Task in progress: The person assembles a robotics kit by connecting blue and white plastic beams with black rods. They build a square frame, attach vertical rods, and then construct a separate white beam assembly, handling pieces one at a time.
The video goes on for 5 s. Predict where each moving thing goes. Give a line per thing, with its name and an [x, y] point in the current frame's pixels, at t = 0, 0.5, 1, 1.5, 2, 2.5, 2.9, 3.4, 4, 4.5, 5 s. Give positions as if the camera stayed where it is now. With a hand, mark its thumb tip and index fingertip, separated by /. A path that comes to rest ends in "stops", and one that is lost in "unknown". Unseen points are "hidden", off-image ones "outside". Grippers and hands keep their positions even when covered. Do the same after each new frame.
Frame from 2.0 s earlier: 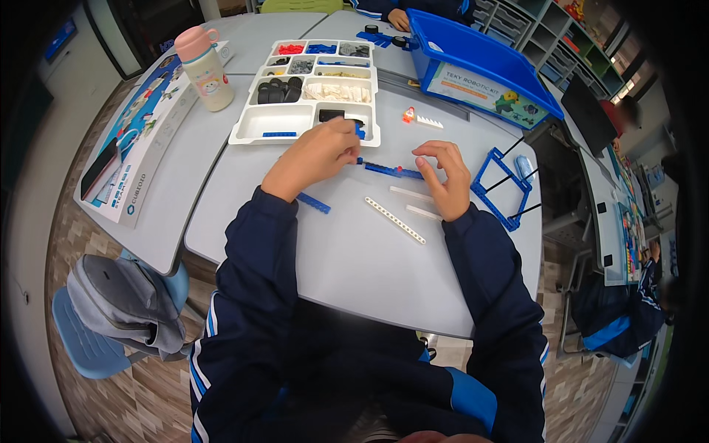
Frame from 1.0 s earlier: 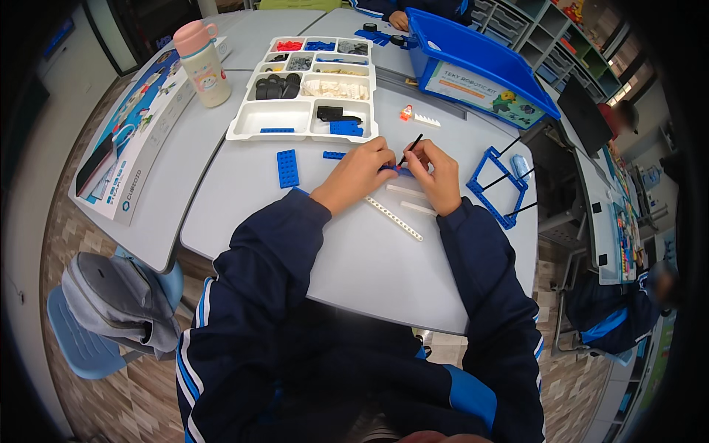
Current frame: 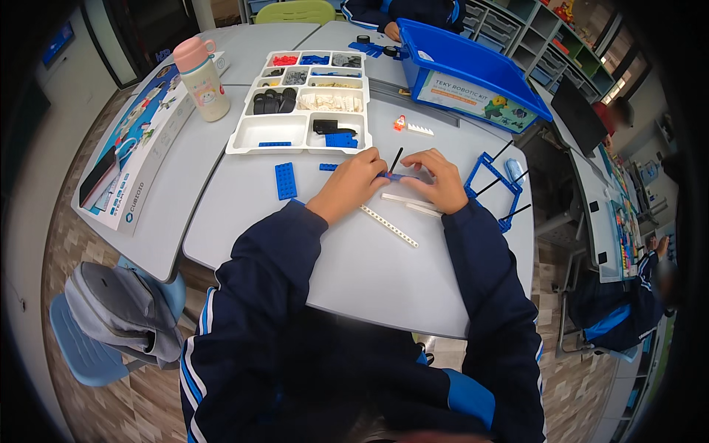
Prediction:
L-shaped blue beam assembly with black rod: [392, 174] [395, 185] [398, 175] [397, 174] [399, 177] [401, 178] [402, 177] [403, 179] [404, 179] [413, 171] [410, 165]
left hand: [387, 183]/[383, 173] [384, 188]/[388, 181] [386, 182]/[388, 174] [387, 186]/[385, 175] [377, 184]/[377, 177] [377, 184]/[378, 176] [377, 182]/[379, 175] [378, 184]/[380, 177] [380, 183]/[381, 175] [397, 169]/[402, 146] [395, 164]/[399, 136]
right hand: [406, 177]/[408, 164] [411, 187]/[407, 179] [411, 180]/[407, 157] [402, 184]/[405, 176] [406, 184]/[410, 179] [406, 187]/[410, 177] [411, 173]/[409, 157] [416, 160]/[417, 155] [416, 159]/[420, 156] [443, 144]/[435, 144] [447, 143]/[439, 139]

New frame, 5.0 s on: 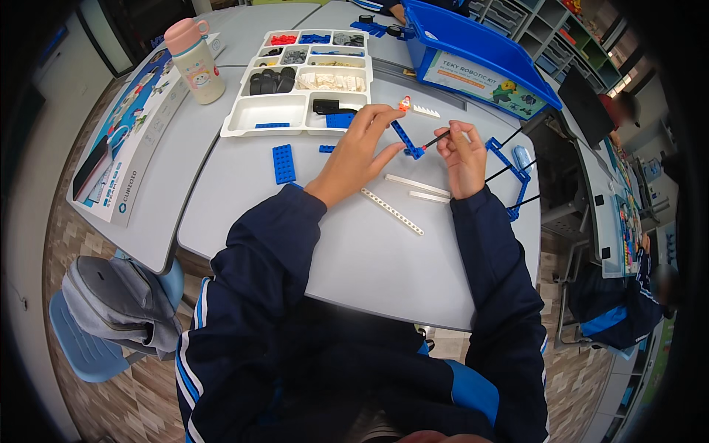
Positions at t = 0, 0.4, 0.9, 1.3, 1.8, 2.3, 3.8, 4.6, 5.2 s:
L-shaped blue beam assembly with black rod: [415, 148] [419, 156] [418, 159] [418, 158] [428, 140] [577, 180] [523, 183] [540, 172] [530, 175]
blue square frame with four black rods: [504, 178] [504, 178] [504, 178] [504, 178] [504, 178] [504, 178] [479, 174] stops
left hand: [400, 147]/[405, 117] [391, 141]/[395, 121] [383, 140]/[386, 126] [380, 137]/[383, 123] [381, 139]/[384, 126] [426, 182]/[437, 172] [460, 204]/[461, 194] [456, 200]/[457, 189] [455, 198]/[456, 187]
right hand: [455, 126]/[447, 122] [435, 135]/[429, 126] [430, 138]/[429, 117] [444, 132]/[439, 120] [437, 129]/[440, 121] [598, 160]/[595, 154] [540, 164]/[542, 167] [564, 146]/[563, 149] [553, 151]/[553, 155]

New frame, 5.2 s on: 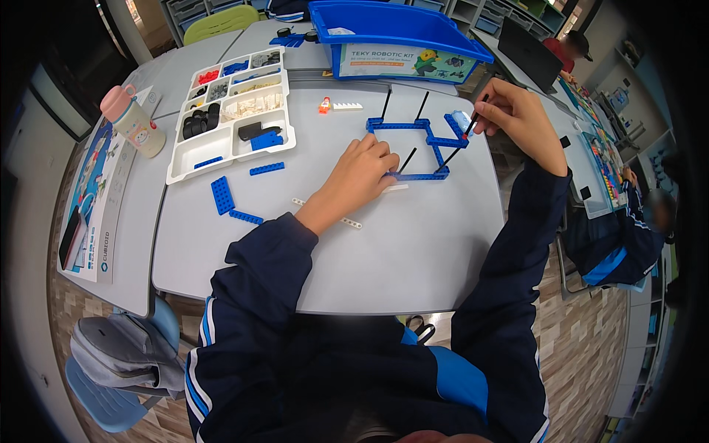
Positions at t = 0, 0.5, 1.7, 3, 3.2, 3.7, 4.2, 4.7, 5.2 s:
L-shaped blue beam assembly with black rod: [460, 137] [472, 126] [462, 140] [451, 138] [447, 140] [449, 121] [413, 140] [410, 140] [407, 142]
blue square frame with four black rods: [408, 148] [407, 147] [407, 147] [409, 150] [408, 150] [401, 156] [400, 162] stops
left hand: [393, 182]/[391, 171] [393, 175]/[391, 168] [391, 175]/[388, 167] [409, 165]/[407, 157] [409, 164]/[406, 159] [407, 164]/[395, 167] [381, 130]/[383, 140] [372, 143]/[371, 135] [375, 150]/[374, 146]
right hand: [478, 104]/[481, 109] [491, 84]/[491, 95] [480, 103]/[480, 107] [472, 110]/[474, 113] [466, 110]/[468, 112] [466, 98]/[462, 96] [425, 115]/[424, 115] [422, 118]/[422, 119] [421, 121]/[422, 122]

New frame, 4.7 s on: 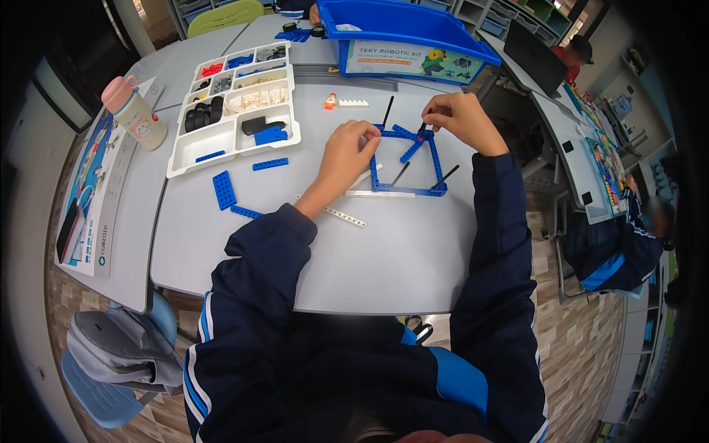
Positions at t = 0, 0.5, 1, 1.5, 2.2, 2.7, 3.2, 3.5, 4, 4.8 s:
L-shaped blue beam assembly with black rod: [415, 140] [413, 141] [420, 150] [421, 145] [421, 144] [409, 150] [400, 145] [396, 132] [386, 112] [414, 86]
left hand: [378, 141]/[377, 133] [381, 148]/[379, 144] [380, 150]/[377, 147] [384, 154]/[382, 147] [383, 152]/[382, 146] [383, 153]/[381, 146] [391, 156]/[384, 149] [384, 140]/[379, 137] [376, 127]/[369, 122] [381, 133]/[382, 108]
right hand: [429, 118]/[429, 118] [428, 121]/[428, 121] [434, 126]/[431, 124] [435, 123]/[433, 121] [429, 121]/[434, 120] [418, 124]/[423, 127] [412, 122]/[412, 121] [412, 136]/[411, 127] [414, 136]/[417, 137] [432, 107]/[433, 111]

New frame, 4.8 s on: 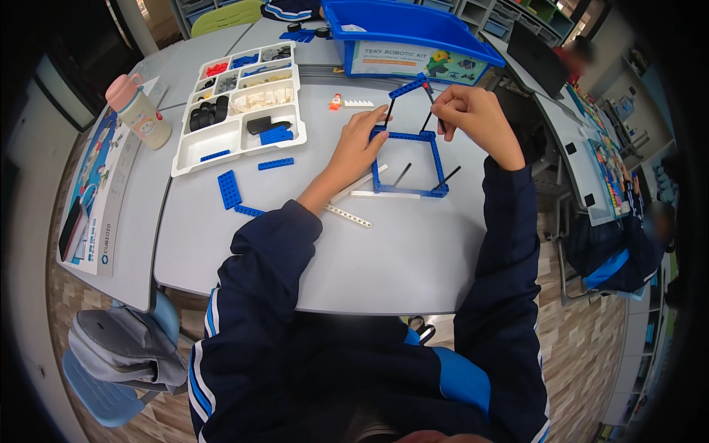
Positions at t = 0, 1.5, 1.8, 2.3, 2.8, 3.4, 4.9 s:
L-shaped blue beam assembly with black rod: [420, 87] [417, 110] [419, 115] [416, 124] [414, 124] [415, 115] [464, 125]
blue square frame with four black rods: [409, 163] [412, 175] [413, 176] [414, 177] [414, 177] [414, 176] [398, 173]
left hand: [386, 134]/[388, 109] [386, 126]/[389, 110] [389, 128]/[394, 111] [389, 129]/[397, 117] [392, 132]/[395, 117] [393, 133]/[390, 119] [379, 124]/[384, 124]
right hand: [437, 108]/[438, 112] [431, 140]/[438, 136] [426, 144]/[429, 138] [417, 144]/[424, 142] [412, 128]/[424, 140] [415, 120]/[425, 131] [476, 127]/[460, 136]

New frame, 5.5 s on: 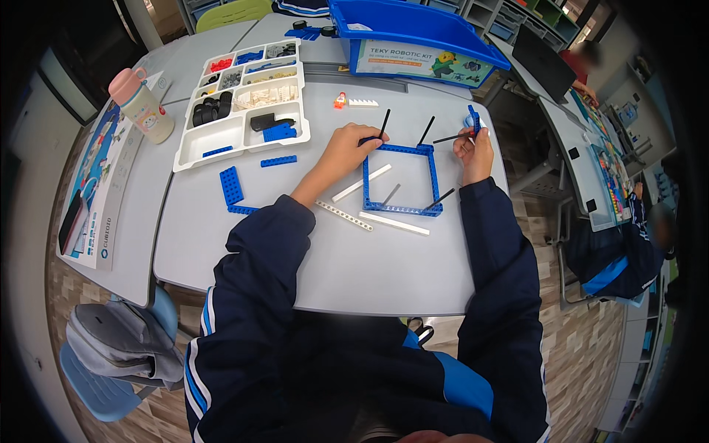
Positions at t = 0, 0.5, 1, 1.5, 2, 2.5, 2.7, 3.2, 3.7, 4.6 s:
L-shaped blue beam assembly with black rod: [471, 124] [467, 124] [457, 124] [448, 124] [452, 125] [451, 125] [450, 124] [447, 123] [447, 124] [473, 124]
right hand: [487, 127]/[464, 130] [481, 130]/[460, 128] [468, 124]/[452, 130] [462, 123]/[446, 133] [469, 125]/[447, 131] [465, 126]/[445, 127] [463, 126]/[445, 126] [473, 127]/[446, 122] [467, 129]/[448, 121] [492, 125]/[472, 121]

